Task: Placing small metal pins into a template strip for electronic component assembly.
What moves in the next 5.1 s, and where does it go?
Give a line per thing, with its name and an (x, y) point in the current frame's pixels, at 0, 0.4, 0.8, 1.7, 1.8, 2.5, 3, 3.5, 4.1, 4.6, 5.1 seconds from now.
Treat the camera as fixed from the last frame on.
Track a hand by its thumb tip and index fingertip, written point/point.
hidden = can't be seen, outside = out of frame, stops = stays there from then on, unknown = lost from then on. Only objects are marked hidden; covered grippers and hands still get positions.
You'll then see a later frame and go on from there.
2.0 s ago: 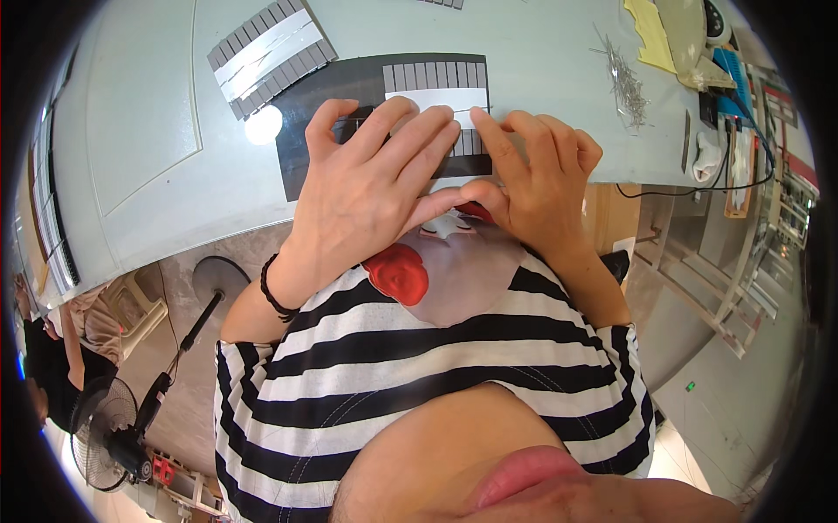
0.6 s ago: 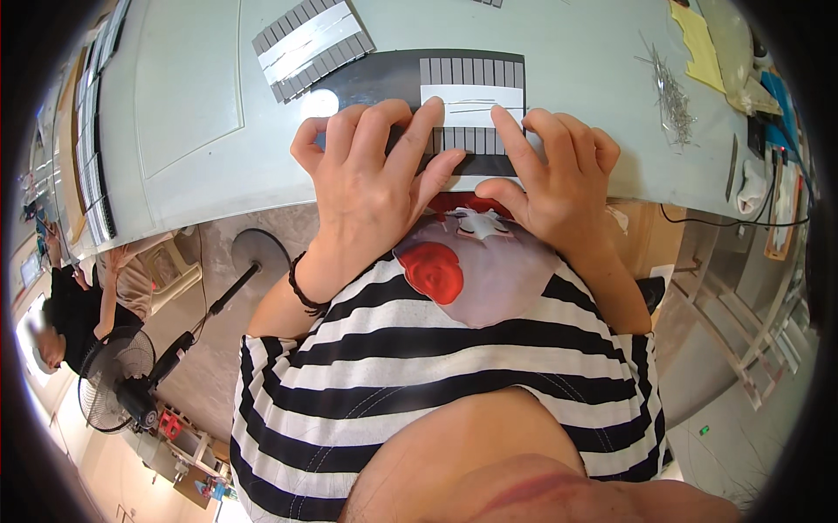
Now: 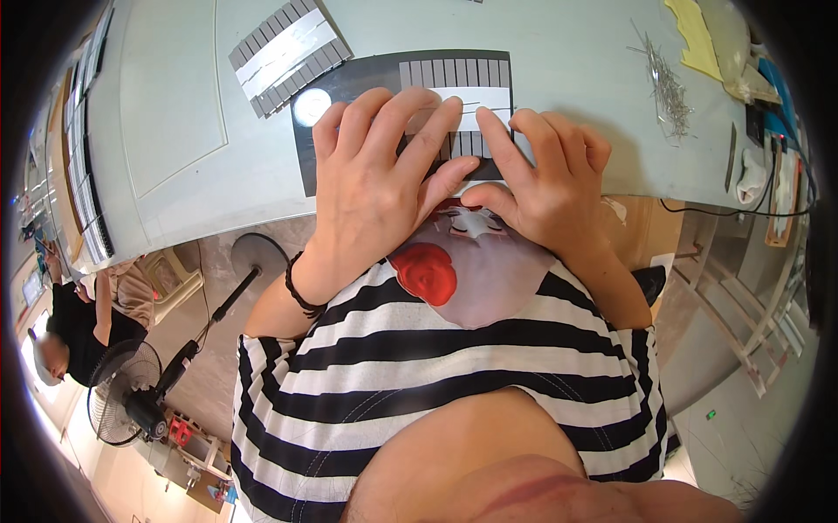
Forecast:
gray striped panel with white center band and metal leads: (456, 109) (454, 108) (457, 106) (464, 106) (464, 105) (447, 114) (464, 105) (471, 104) (456, 104) (425, 185) (258, 52)
left hand: (461, 162)/(455, 112) (467, 168)/(453, 114) (440, 166)/(438, 110) (427, 152)/(427, 104) (426, 151)/(427, 103) (451, 161)/(446, 111) (479, 164)/(475, 109) (485, 164)/(483, 106) (473, 163)/(466, 107) (408, 202)/(431, 168) (257, 70)/(269, 28)
right hand: (457, 191)/(487, 122) (456, 188)/(485, 123) (582, 143)/(601, 92) unknown

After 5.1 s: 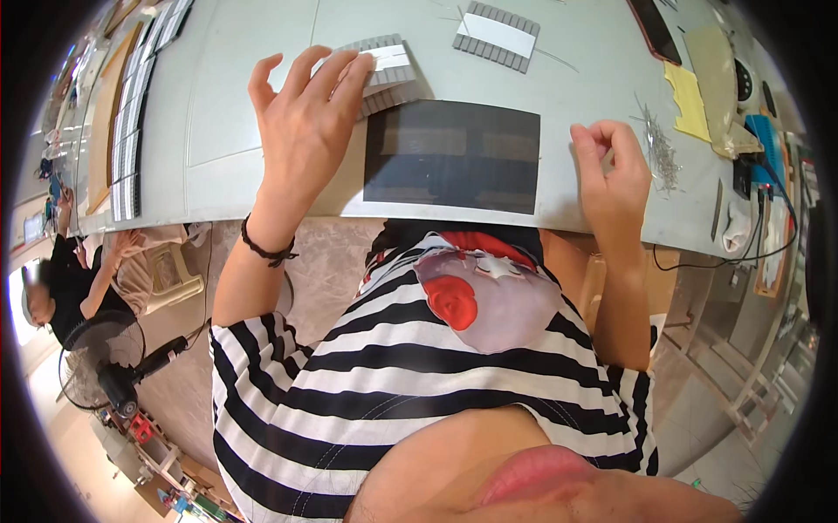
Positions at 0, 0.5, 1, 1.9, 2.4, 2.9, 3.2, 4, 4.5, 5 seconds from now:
gray striped panel with white center band and metal leads: (369, 69) (386, 74) (384, 83) stops
gray striped panel with white center band and metal leads: (496, 37) (496, 37) (501, 40) (522, 59) (513, 79) (517, 108) (507, 169) (499, 170) stops
left hand: (347, 87)/(372, 55) (378, 93)/(388, 59) (448, 29)/(467, 13) (450, 44)/(468, 24) (449, 61)/(452, 53) (443, 91)/(448, 83) (431, 153)/(444, 145) (480, 228)/(499, 190) (477, 228)/(502, 189) (475, 231)/(495, 194)
right hand: (574, 129)/(590, 140) (549, 60)/(554, 45) (509, 77)/(505, 41) (587, 88)/(592, 81) (584, 97)/(591, 98) (583, 123)/(587, 125) (576, 174)/(579, 169) (514, 170)/(516, 153) (555, 207)/(556, 180) (523, 224)/(529, 182)

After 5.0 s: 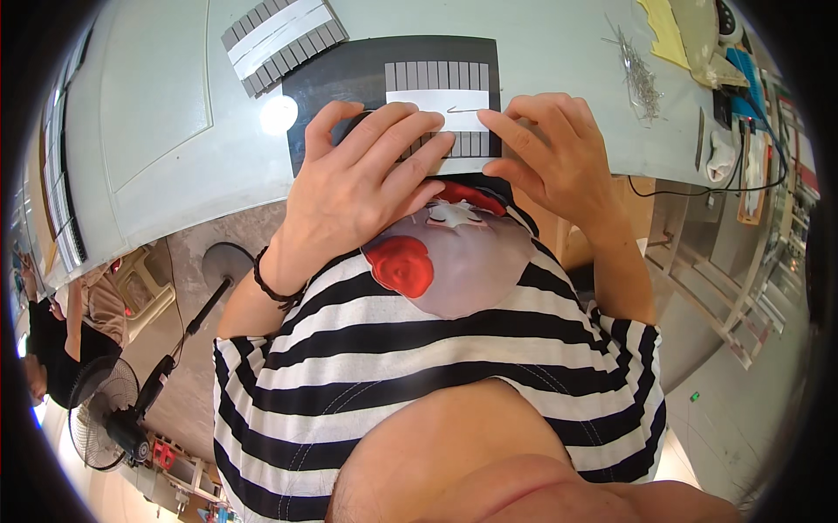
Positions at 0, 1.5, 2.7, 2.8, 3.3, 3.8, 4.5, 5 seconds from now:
gray striped panel with white center band and metal leads: (437, 109) (440, 107) (432, 109) (433, 110) (432, 112) (435, 110) (410, 110) (412, 104)
left hand: (427, 183)/(444, 138) (385, 152)/(384, 113) (429, 163)/(417, 108) (430, 163)/(417, 108) (436, 163)/(422, 110) (437, 169)/(434, 107) (413, 162)/(405, 103) (412, 157)/(403, 95)
right hand: (483, 167)/(483, 118) (444, 189)/(442, 122) (439, 196)/(437, 126) (440, 197)/(439, 126) (439, 202)/(442, 125) (440, 196)/(451, 128) (739, 68)/(736, 72) (734, 73)/(733, 83)

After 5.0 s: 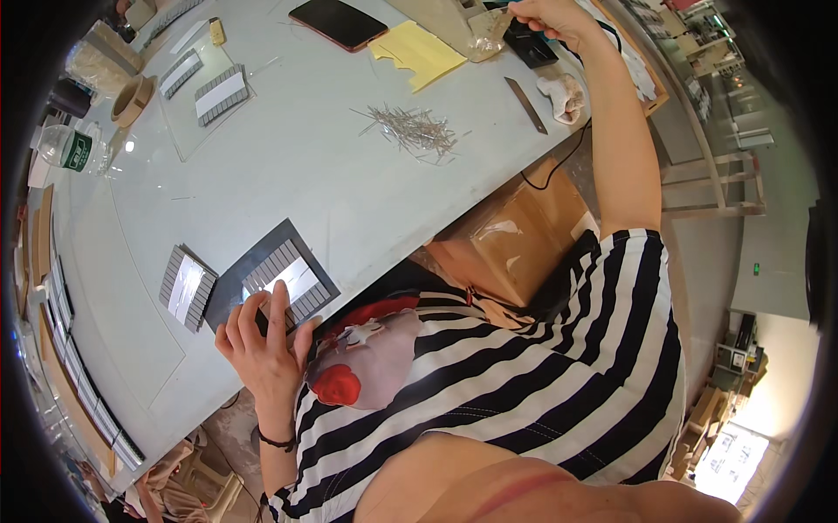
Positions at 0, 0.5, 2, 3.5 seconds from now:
gray striped panel with white center band and metal leads: (285, 286) (288, 293) (306, 269) (232, 302)
left hand: (309, 318)/(276, 285) (315, 325)/(281, 292) (331, 308)/(296, 273) (232, 332)/(224, 304)
right hand: (514, 10)/(520, 20) (500, 52)/(502, 51) (314, 256)/(339, 244) (336, 232)/(355, 235)

